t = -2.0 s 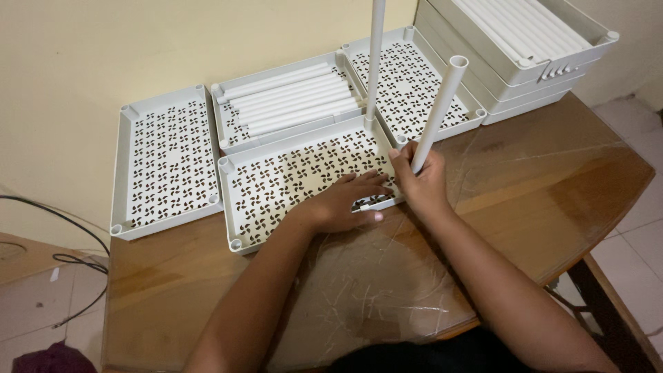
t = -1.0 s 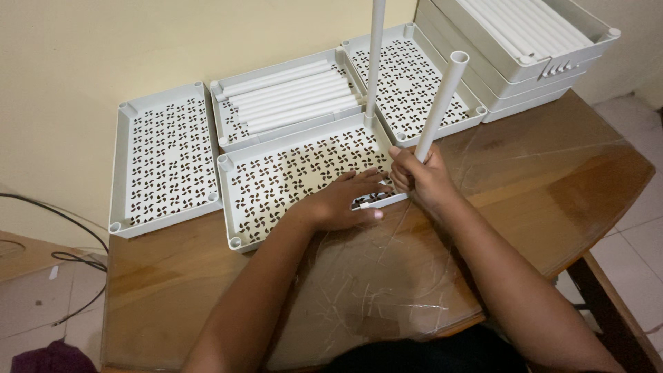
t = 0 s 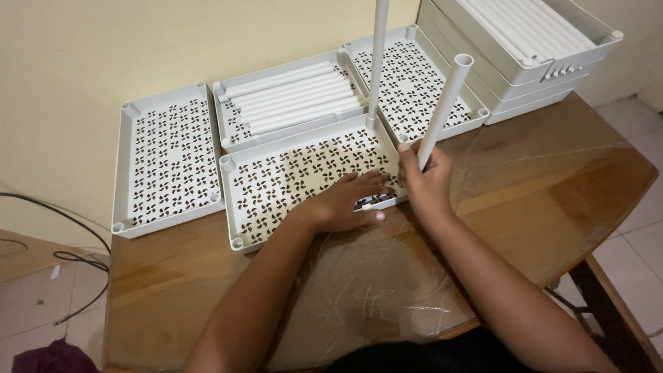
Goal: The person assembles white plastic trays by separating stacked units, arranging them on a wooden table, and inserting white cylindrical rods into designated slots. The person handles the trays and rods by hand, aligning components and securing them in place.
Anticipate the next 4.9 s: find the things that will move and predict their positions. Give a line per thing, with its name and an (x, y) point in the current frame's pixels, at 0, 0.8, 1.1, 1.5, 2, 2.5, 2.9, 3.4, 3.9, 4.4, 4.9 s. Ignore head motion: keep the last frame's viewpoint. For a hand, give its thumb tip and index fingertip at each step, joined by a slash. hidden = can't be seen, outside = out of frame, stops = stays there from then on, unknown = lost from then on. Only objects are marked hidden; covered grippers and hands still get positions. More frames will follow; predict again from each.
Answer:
white plastic rod: (439, 121) (439, 122) (441, 121) (439, 122) (426, 134) stops
white plastic rod: (277, 83) (277, 83) (277, 83) (277, 83) (277, 83) (277, 83) (277, 83) (278, 82) (278, 79) (251, 60) (217, 58)
left hand: (384, 220)/(391, 189) (383, 220)/(393, 190) (384, 220)/(392, 190) (387, 220)/(395, 189) (375, 205)/(379, 188) (311, 155)/(310, 145) (270, 149)/(262, 130) (254, 154)/(245, 133) (254, 153)/(250, 136) (254, 151)/(247, 132) (226, 165)/(215, 148)
right hand: (400, 147)/(406, 161) (397, 149)/(414, 173) (396, 153)/(415, 172) (410, 158)/(430, 142) (376, 189)/(386, 193) (315, 160)/(326, 160) (282, 107)/(287, 104) (278, 84)/(272, 76) (278, 77)/(268, 72) (254, 58)/(241, 47) (205, 77)/(195, 67)

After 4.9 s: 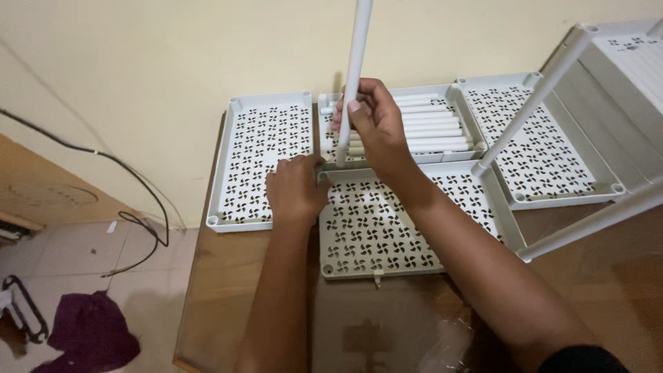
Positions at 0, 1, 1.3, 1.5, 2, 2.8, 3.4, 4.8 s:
white plastic rod: (352, 81) (317, 119) stops
right hand: (351, 103)/(344, 91) (299, 119)/(308, 138) (300, 114)/(313, 149) (295, 120)/(321, 148) (303, 119)/(305, 136) (303, 113)/(313, 147) (297, 115)/(318, 145) (299, 127)/(324, 151)

